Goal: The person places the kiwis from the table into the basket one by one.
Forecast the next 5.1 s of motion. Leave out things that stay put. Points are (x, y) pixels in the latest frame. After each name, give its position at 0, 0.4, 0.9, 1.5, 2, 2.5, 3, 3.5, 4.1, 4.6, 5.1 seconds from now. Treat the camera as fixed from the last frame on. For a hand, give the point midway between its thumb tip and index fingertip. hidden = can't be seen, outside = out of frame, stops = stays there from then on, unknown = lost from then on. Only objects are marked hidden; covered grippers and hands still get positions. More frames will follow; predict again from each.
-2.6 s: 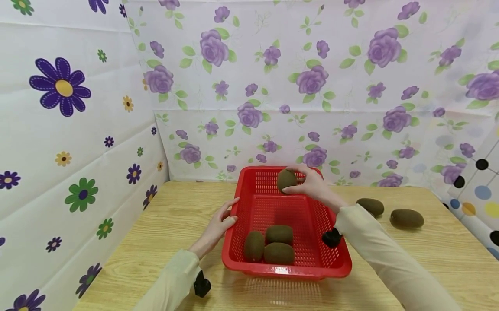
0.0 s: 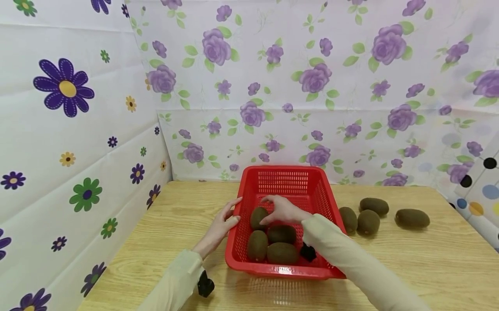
right hand: (257, 210) (266, 194) (295, 179) (332, 182) (357, 192) (364, 203) (366, 210) (366, 217) stops

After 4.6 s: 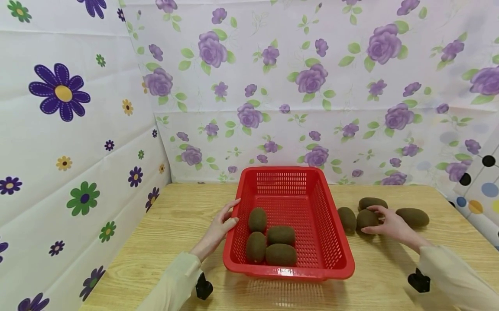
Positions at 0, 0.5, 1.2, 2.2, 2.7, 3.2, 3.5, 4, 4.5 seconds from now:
brown kiwi: (367, 221) (370, 219) (372, 208) (333, 175) (299, 176) (280, 190) (277, 199) (273, 211) (275, 214)
right hand: (359, 217) (362, 216) (366, 202) (329, 172) (294, 173) (275, 187) (270, 197) (269, 207) (272, 211)

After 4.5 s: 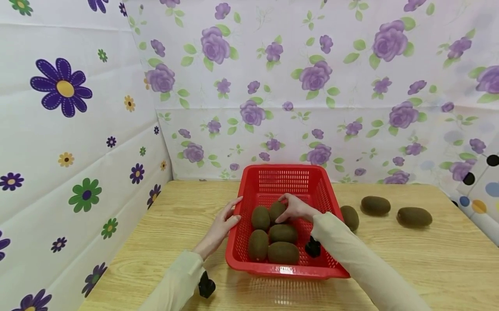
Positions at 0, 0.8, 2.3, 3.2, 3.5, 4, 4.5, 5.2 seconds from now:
brown kiwi: (349, 218) (349, 218) (349, 218) (350, 217) (350, 217) (349, 218) (351, 215) (358, 188)
right hand: (274, 209) (282, 193) (344, 192) (344, 211) (344, 212) (343, 213) (345, 211) (354, 183)

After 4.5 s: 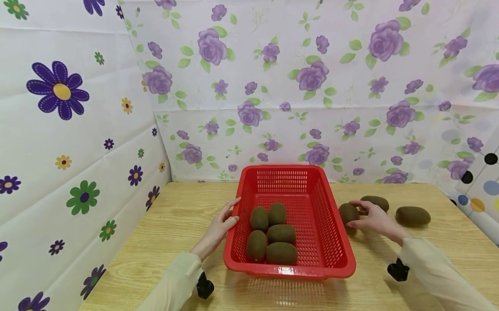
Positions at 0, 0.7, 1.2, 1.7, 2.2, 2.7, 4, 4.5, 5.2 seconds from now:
brown kiwi: (349, 215) (355, 188) (341, 173) (305, 170) (279, 179) (271, 187) (267, 197) stops
right hand: (343, 211) (352, 183) (337, 169) (301, 167) (275, 175) (267, 184) (262, 194) (263, 191) (271, 182)

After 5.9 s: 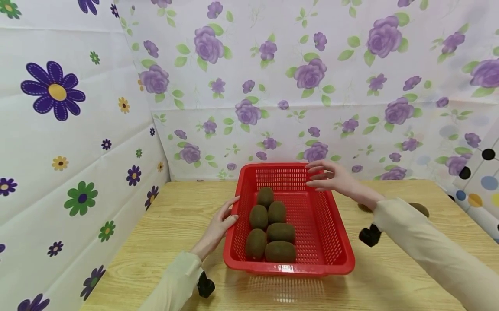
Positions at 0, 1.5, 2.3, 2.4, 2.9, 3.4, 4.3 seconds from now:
long brown kiwi: (416, 210) (416, 210) (412, 212) (412, 212) (412, 213) (411, 204) (364, 179)
right hand: (304, 174) (405, 201) (404, 208) (403, 208) (403, 210) (402, 202) (359, 178)

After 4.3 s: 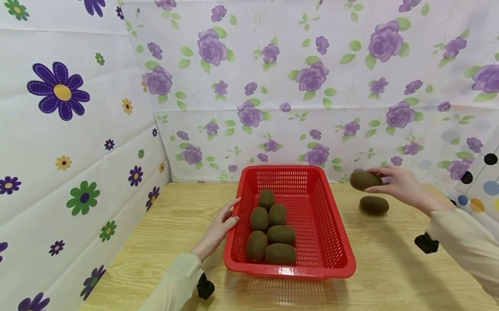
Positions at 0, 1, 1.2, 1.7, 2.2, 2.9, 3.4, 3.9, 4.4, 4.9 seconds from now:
long brown kiwi: (366, 181) (296, 177) (290, 180) (284, 188) (285, 192) (286, 197) stops
right hand: (360, 180) (291, 177) (285, 181) (279, 188) (281, 191) (282, 195) (281, 183) (289, 172) (320, 161) (347, 172)

